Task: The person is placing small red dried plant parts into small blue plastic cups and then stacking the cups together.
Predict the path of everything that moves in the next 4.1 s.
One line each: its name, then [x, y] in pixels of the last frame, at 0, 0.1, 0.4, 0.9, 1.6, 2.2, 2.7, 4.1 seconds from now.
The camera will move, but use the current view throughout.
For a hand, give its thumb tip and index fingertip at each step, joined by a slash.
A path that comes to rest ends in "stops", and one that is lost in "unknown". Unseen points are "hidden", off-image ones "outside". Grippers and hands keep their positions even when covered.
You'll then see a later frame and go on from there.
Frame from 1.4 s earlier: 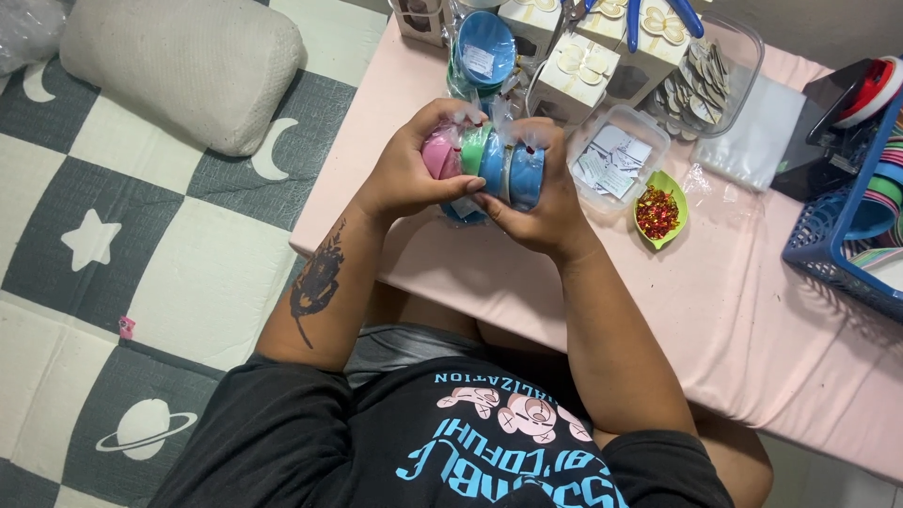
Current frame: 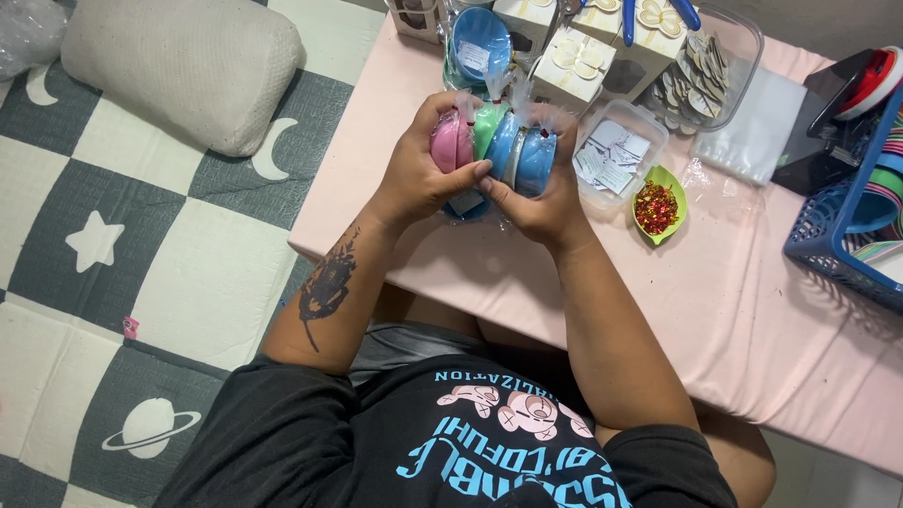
stack of plastic-wrapped pink, green and blue cups: [494, 148] [492, 150] [496, 151] [498, 154] [507, 150] [471, 139] [364, 44] [395, 38]
left hand: [489, 165]/[473, 107] [487, 169]/[476, 109] [482, 170]/[479, 113] [486, 177]/[484, 116] [484, 153]/[464, 110] [446, 141]/[434, 105] [352, 78]/[349, 52] [396, 52]/[391, 57]
right hand: [485, 179]/[531, 124] [483, 184]/[539, 111] [489, 184]/[532, 118] [494, 177]/[532, 109] [491, 179]/[543, 109] [461, 171]/[493, 87] [355, 86]/[365, 1] [397, 48]/[402, 22]

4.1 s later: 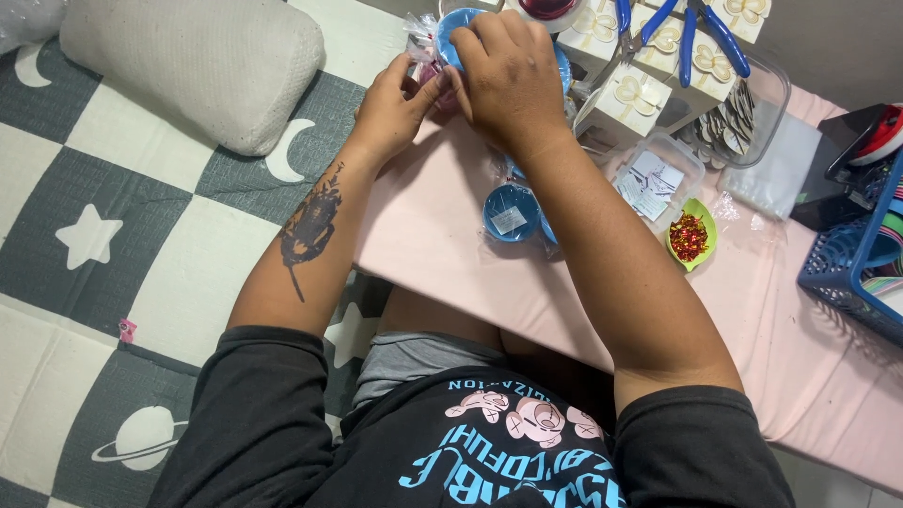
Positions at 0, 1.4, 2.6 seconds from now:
left hand: [450, 71]/[436, 72] [462, 110]/[440, 43] [462, 119]/[442, 70]
right hand: [451, 67]/[461, 43] [470, 67]/[476, 28] [453, 109]/[463, 32]

